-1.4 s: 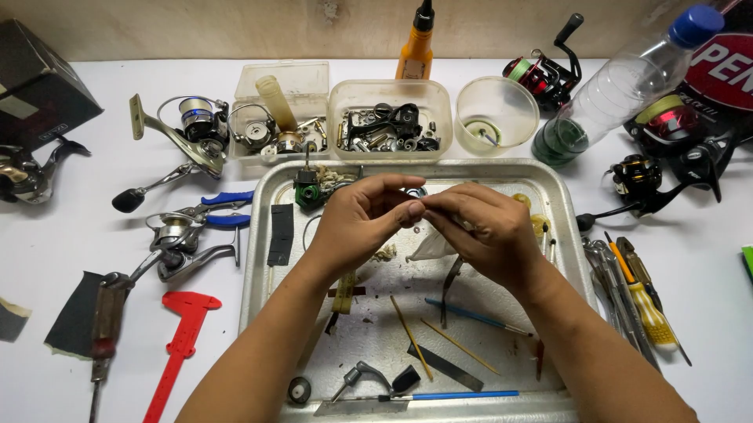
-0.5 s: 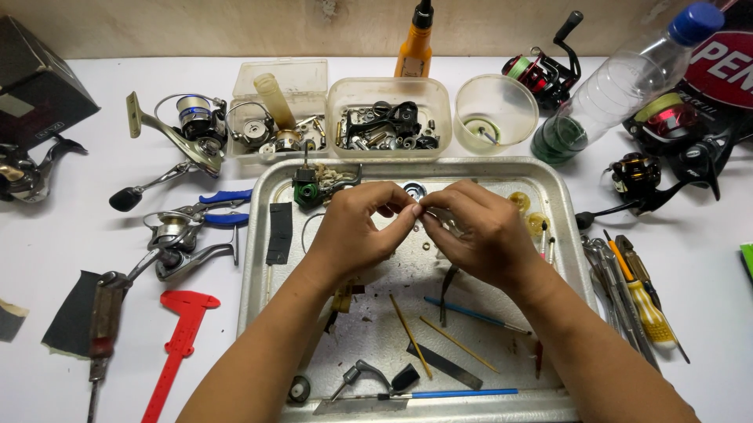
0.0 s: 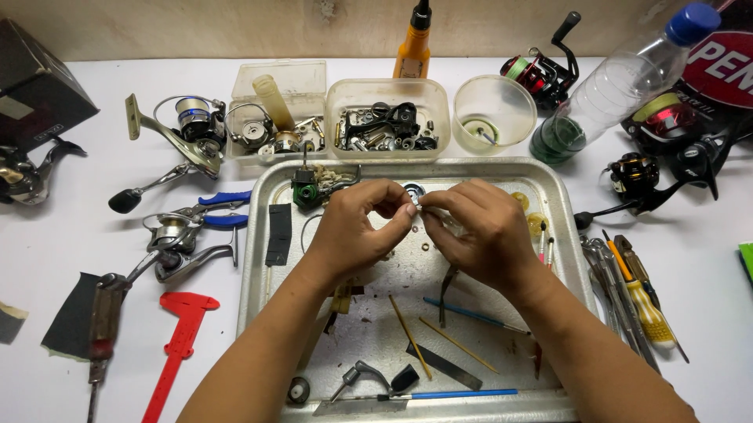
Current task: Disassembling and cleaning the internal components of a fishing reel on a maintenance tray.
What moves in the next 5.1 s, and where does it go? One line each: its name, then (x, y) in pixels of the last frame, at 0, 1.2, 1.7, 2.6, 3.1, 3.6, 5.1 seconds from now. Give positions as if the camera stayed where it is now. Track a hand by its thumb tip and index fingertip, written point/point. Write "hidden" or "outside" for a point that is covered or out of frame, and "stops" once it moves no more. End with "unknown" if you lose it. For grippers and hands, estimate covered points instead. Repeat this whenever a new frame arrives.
white tissue paper: (438, 215) hidden (426, 208) (424, 207) (442, 215) (425, 202) (423, 203)
left hand: (417, 208)/(414, 208) (415, 205)/(420, 199) (417, 206)/(418, 204) (415, 206)/(414, 204) (413, 203)/(414, 202) (416, 208)/(416, 181) (410, 203)/(412, 199)

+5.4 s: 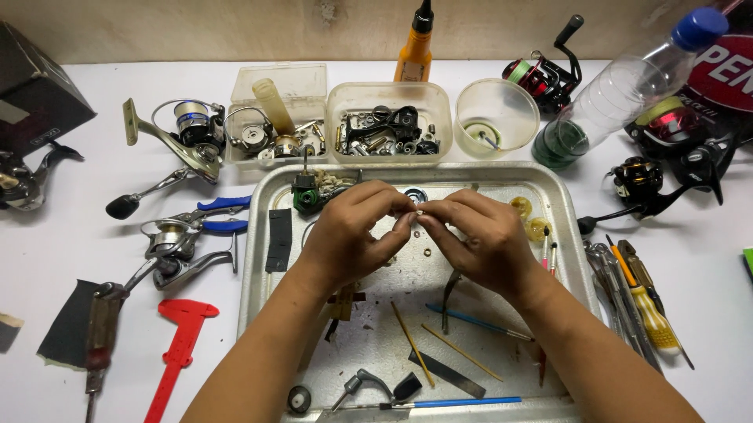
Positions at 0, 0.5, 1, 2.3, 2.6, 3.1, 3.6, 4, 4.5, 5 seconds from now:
white tissue paper: (424, 214) (435, 220) (424, 208) (447, 246) (471, 232) (461, 236) (445, 252) (441, 245) (441, 243) (467, 245)
small brass bushing: (415, 214) (409, 212) (418, 209) (419, 208) (397, 199) (430, 230) (412, 211) (376, 193) (406, 190) (418, 201)
left hand: (413, 213)/(414, 211) (406, 210)/(407, 207) (414, 212)/(417, 206) (419, 211)/(420, 203) (396, 202)/(401, 194) (425, 234)/(428, 228) (410, 214)/(413, 207) (370, 189)/(385, 196) (406, 197)/(406, 182) (413, 208)/(415, 192)
right hand: (423, 209)/(418, 207) (417, 221)/(415, 202) (429, 212)/(421, 202) (429, 212)/(425, 205) (458, 178)/(455, 167) (459, 174)/(453, 157) (423, 216)/(409, 192) (448, 186)/(435, 194) (446, 199)/(440, 200) (460, 202)/(461, 192)

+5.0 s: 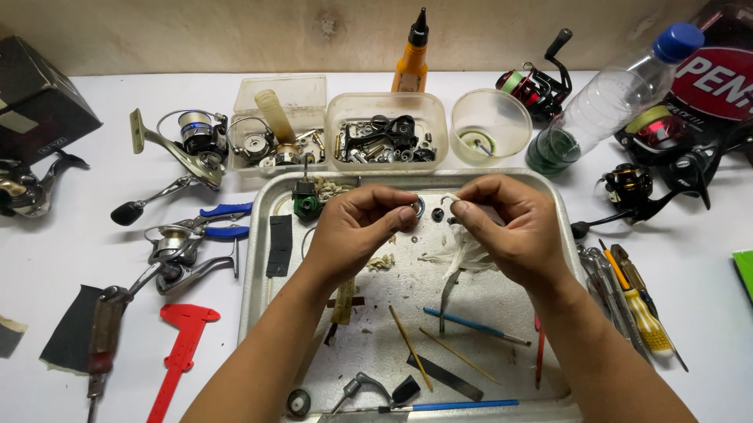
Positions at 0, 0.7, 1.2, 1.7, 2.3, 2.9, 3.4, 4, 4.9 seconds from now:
white tissue paper: (464, 249) (446, 245) (437, 246) (437, 241) (436, 246) (430, 218) (430, 221) (431, 212) (428, 223)
small brass bushing: (415, 207) (429, 215) (427, 217) (431, 218) (426, 217) (425, 222) (421, 221) (426, 217) (419, 221)
left hand: (411, 213)/(413, 198) (423, 222)/(424, 205) (421, 223)/(422, 204) (425, 228)/(427, 209) (425, 227)/(425, 205) (427, 229)/(425, 213) (422, 224)/(420, 220) (424, 221)/(430, 205) (417, 223)/(415, 219)
right hand: (456, 207)/(457, 198) (440, 210)/(437, 204) (436, 216)/(434, 211) (437, 215)/(433, 214) (434, 215)/(432, 214) (433, 222)/(427, 221) (433, 223)/(431, 215) (428, 217)/(424, 214) (423, 223)/(419, 215)

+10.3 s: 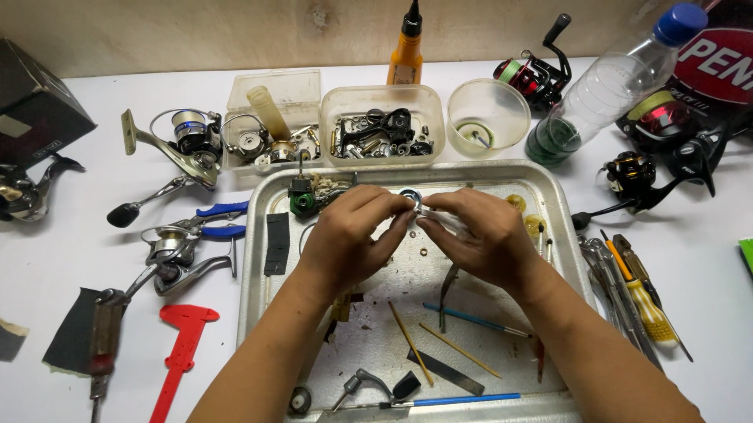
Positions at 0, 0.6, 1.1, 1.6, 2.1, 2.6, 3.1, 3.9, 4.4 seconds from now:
white tissue paper: (440, 217) (434, 221) (426, 219) (423, 218) (428, 217) (436, 222) (421, 219) (431, 220) (422, 219)

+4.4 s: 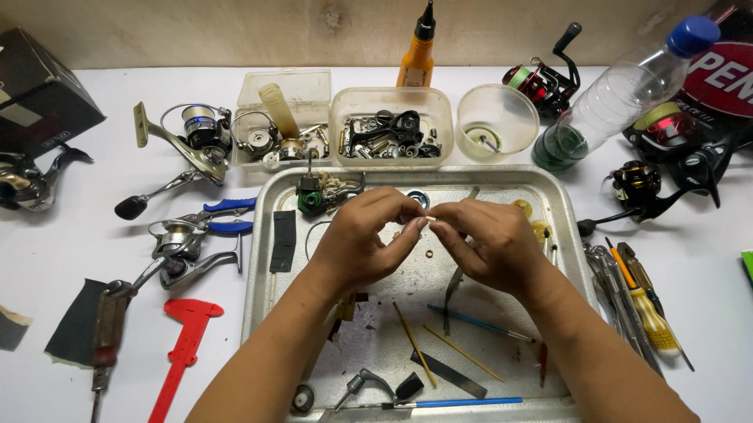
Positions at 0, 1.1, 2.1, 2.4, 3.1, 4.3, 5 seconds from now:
white tissue paper: (433, 220) (447, 224) (453, 224) (453, 224) (443, 227) (437, 213) (673, 247)
small brass bushing: (425, 219) (426, 219) (425, 219) (421, 217) (426, 223) (428, 221) (395, 193)
left hand: (422, 219)/(425, 218) (422, 218)/(425, 217) (422, 221)/(422, 221) (419, 219)/(419, 217) (424, 223)/(424, 219) (424, 226)/(429, 213) (388, 196)/(393, 182)
right hand: (431, 218)/(422, 211) (432, 221)/(426, 212) (430, 228)/(430, 214) (430, 226)/(430, 204) (430, 225)/(425, 221) (433, 226)/(431, 221) (679, 204)/(684, 200)

